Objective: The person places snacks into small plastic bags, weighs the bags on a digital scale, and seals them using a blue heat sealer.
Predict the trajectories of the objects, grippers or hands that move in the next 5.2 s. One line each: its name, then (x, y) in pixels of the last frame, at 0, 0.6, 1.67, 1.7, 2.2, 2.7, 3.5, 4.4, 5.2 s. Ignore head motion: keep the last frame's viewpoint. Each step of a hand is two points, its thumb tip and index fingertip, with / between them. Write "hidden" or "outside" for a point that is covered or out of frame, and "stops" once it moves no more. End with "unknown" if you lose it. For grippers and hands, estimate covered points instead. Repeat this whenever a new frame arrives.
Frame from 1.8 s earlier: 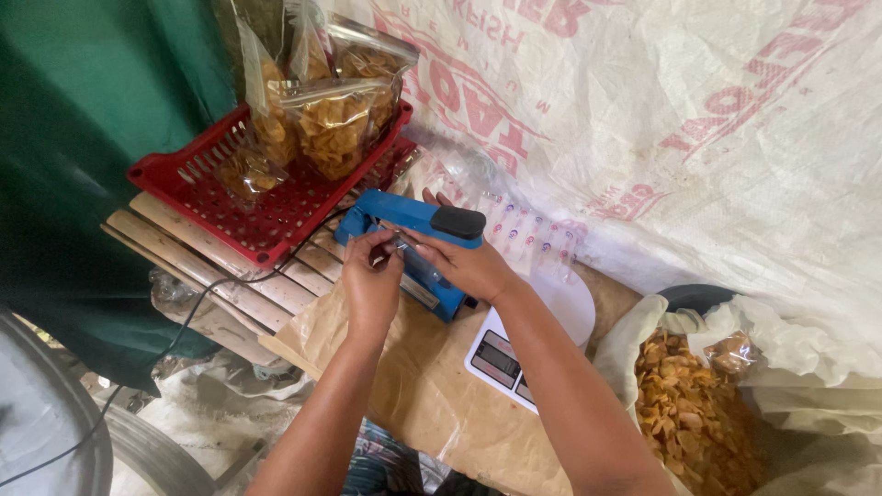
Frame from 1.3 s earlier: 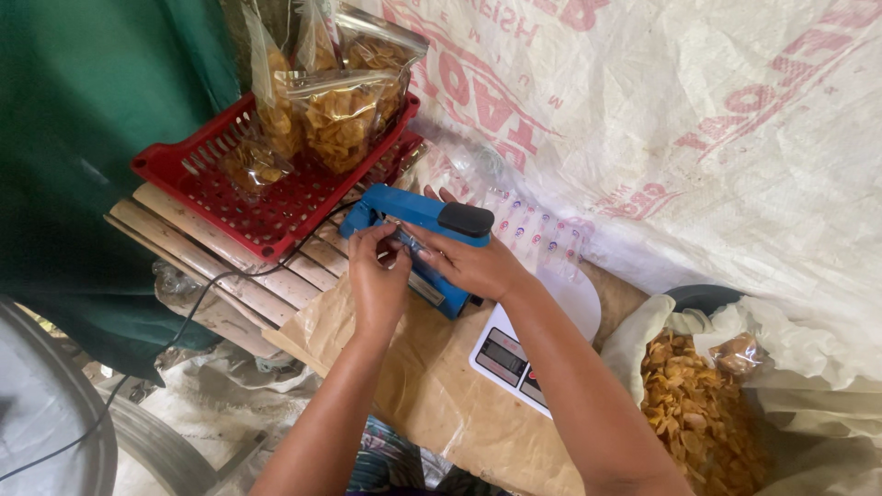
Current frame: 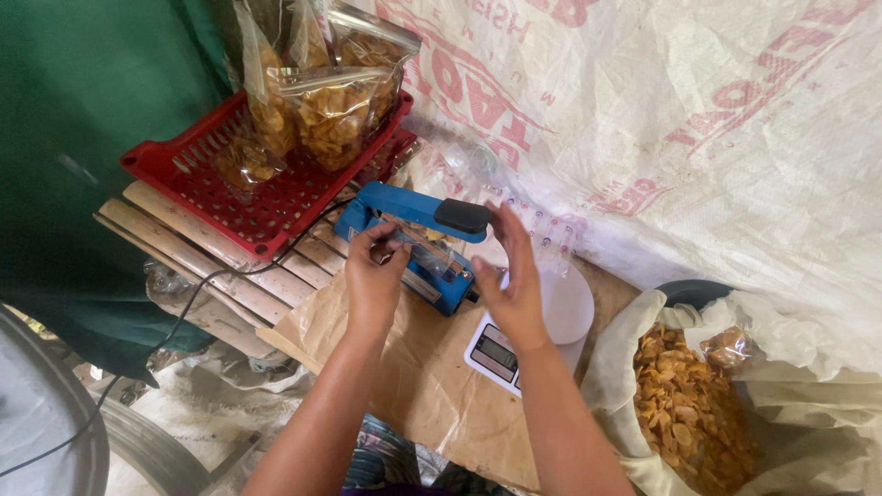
small clear bag of chips: (433, 249) (447, 250) (533, 322) (532, 320) (541, 325) (534, 327) (513, 331) (507, 323) (401, 235)
left hand: (406, 246)/(394, 227) (416, 255)/(413, 231) (525, 295)/(526, 295) (527, 295)/(526, 295) (522, 313)/(528, 305) (519, 294)/(524, 297) (489, 281)/(498, 284) (491, 285)/(503, 291) (386, 260)/(392, 247)
right hand: (474, 260)/(503, 207) (482, 264)/(475, 249) (569, 307)/(561, 300) (568, 310)/(560, 301) (563, 324)/(563, 312) (574, 315)/(567, 304) (560, 307)/(539, 300) (549, 304)/(539, 289) (430, 269)/(412, 249)

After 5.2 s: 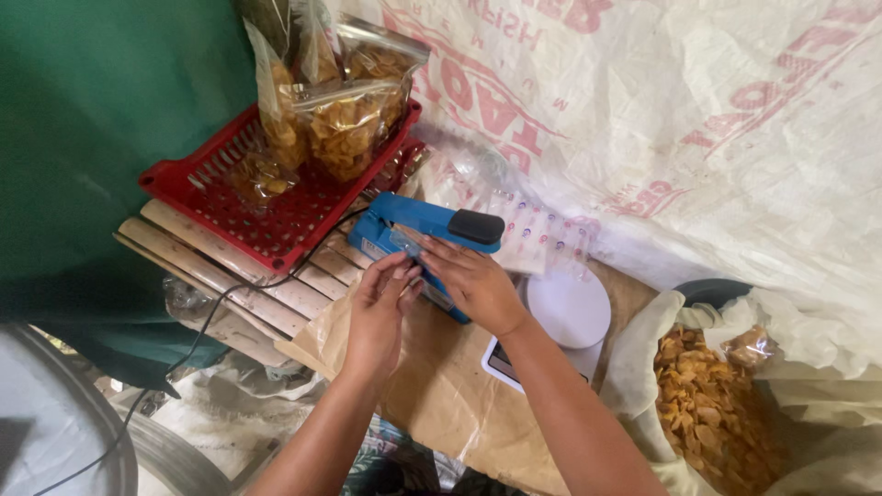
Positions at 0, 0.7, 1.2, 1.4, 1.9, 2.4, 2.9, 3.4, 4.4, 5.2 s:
small clear bag of chips: (412, 245) (441, 260) (442, 262) (444, 260) (444, 255) stops
left hand: (398, 271)/(404, 257) (429, 268)/(420, 252) (432, 273)/(408, 245) (434, 272)/(411, 246) (433, 273)/(401, 241) (438, 279)/(406, 242) (447, 282)/(406, 242) (451, 285)/(403, 242) (446, 288)/(428, 256) (453, 292)/(413, 255)
right hand: (442, 278)/(423, 259) (478, 290)/(468, 278) (478, 270)/(467, 243) (483, 280)/(472, 252) (477, 278)/(468, 250) (483, 285)/(474, 258) (484, 277)/(471, 252) stops

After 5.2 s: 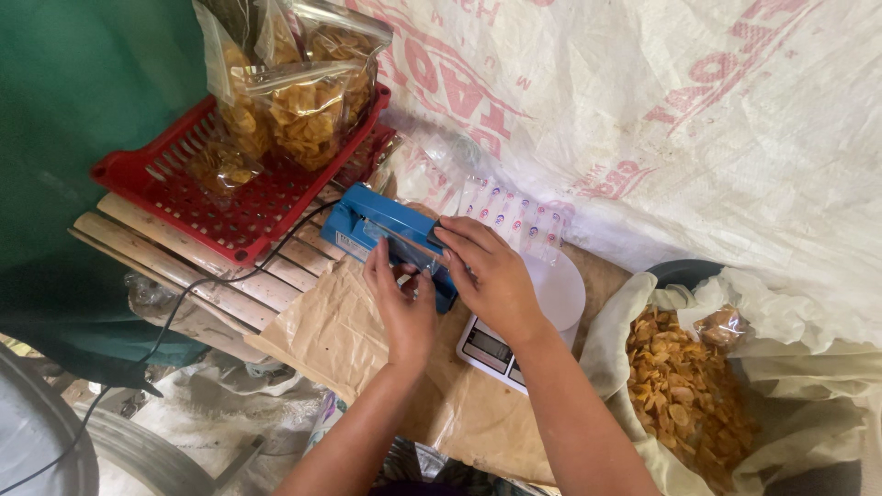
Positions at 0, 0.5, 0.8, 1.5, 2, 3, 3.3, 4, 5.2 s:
small clear bag of chips: (416, 231) (420, 226) (423, 220) (423, 220) (420, 220) (425, 245) (422, 245) (502, 329) (501, 340)
left hand: (425, 274)/(383, 237) (425, 275)/(382, 238) (409, 272)/(376, 251) (416, 259)/(405, 250) (421, 266)/(403, 248) (420, 261)/(402, 239) (417, 268)/(400, 245) (480, 306)/(456, 264) (479, 303)/(482, 310)
right hand: (450, 256)/(440, 231) (450, 263)/(440, 238) (450, 261)/(442, 238) (455, 264)/(445, 242) (454, 266)/(442, 242) (451, 232)/(438, 210) (456, 247)/(464, 196) (527, 301)/(510, 298) (560, 302)/(537, 303)

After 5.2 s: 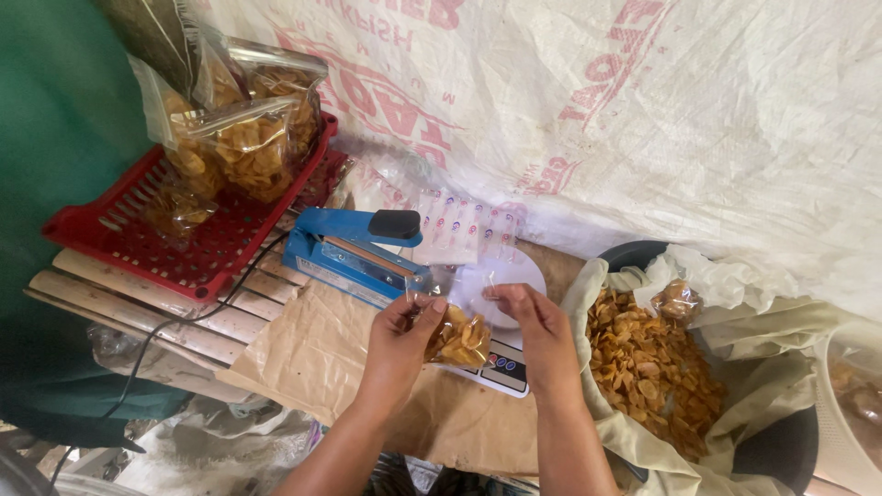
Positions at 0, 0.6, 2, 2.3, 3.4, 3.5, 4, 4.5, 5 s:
small clear bag of chips: (459, 333) (463, 332) (465, 344) (467, 348) (458, 348) (458, 348) (459, 351) (465, 312) (366, 253)
left hand: (438, 303)/(443, 310) (446, 306)/(450, 306) (456, 317)/(450, 317) (458, 319)/(452, 322) (454, 319)/(451, 316) (454, 320)/(451, 316) (455, 318)/(450, 320) (403, 297)/(415, 303) (339, 280)/(340, 269)
right hand: (513, 291)/(494, 295) (475, 322)/(465, 312) (478, 327)/(468, 317) (479, 325)/(468, 318) (468, 327)/(458, 319) (470, 328)/(460, 320) (473, 326)/(461, 321) (490, 286)/(482, 283) (384, 265)/(371, 247)

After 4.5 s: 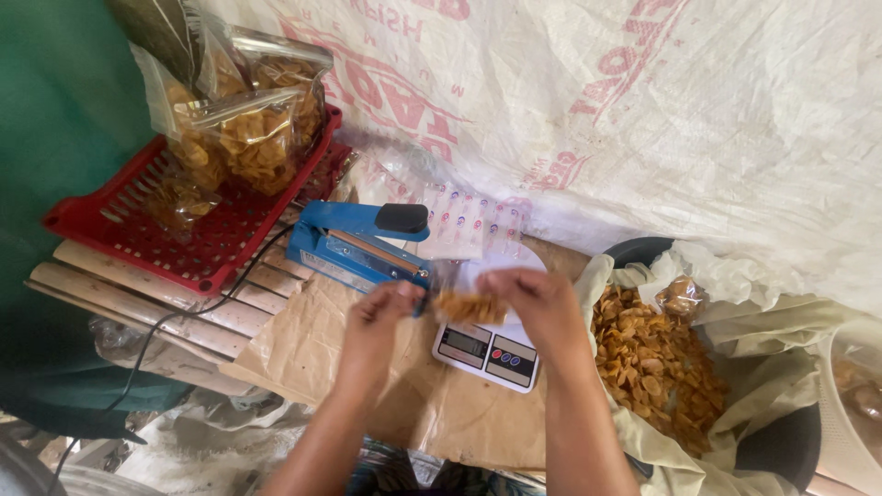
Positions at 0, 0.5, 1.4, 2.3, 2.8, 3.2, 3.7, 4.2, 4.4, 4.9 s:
small clear bag of chips: (469, 306) (365, 244) (384, 248) (372, 228) stops
left hand: (405, 290)/(418, 296) (340, 273)/(341, 261) (370, 264)/(355, 243) (370, 261)/(345, 247) (370, 262)/(342, 241) (379, 266)/(341, 239) (372, 264)/(336, 255) (379, 263)/(385, 274) stops
right hand: (494, 280)/(486, 276) (385, 257)/(372, 239) (438, 253)/(435, 236) (407, 261)/(398, 234) (405, 265)/(396, 237) (407, 267)/(399, 241) stops

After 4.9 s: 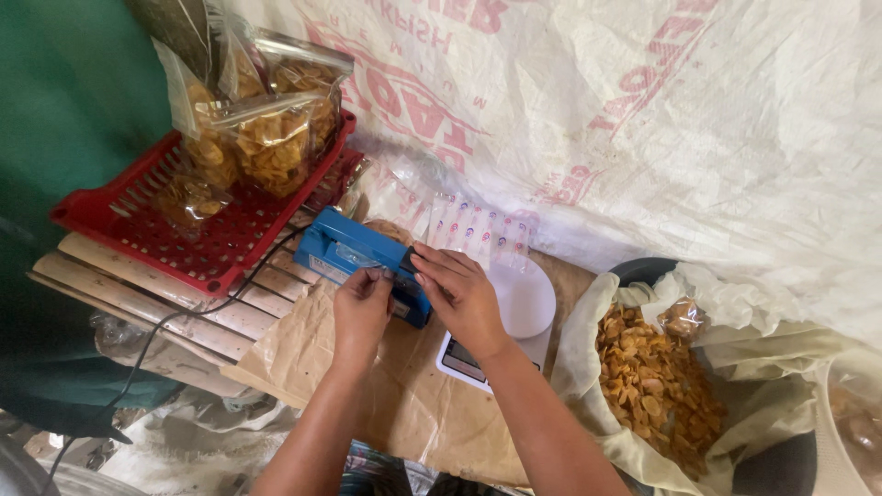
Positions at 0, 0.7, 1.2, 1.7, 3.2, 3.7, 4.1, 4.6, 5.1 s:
small clear bag of chips: (387, 238) (418, 263) (514, 321) (502, 345) (240, 215) stops
printed pack of empty plastic bags: (478, 231) (478, 231) (478, 231) (478, 231) (479, 240) (475, 248) (486, 242) (458, 229) (451, 231)
single empty clear plastic bag: hidden hidden hidden hidden hidden hidden hidden (579, 248) (620, 295)
left hand: (388, 271)/(391, 279) (412, 257)/(409, 275) (487, 294)/(471, 255) (486, 325)/(491, 311) (394, 234)/(394, 234) (481, 252)/(501, 262) (487, 236)/(505, 243) (460, 205)/(478, 215) (568, 296)/(576, 301)
right hand: (420, 277)/(414, 256) (441, 287)/(450, 228) (506, 322)/(495, 299) (508, 329)/(487, 317) (542, 266)/(545, 260) (515, 275)/(508, 269) (535, 275)/(540, 270) (631, 253)/(623, 251) (673, 281)/(661, 282)

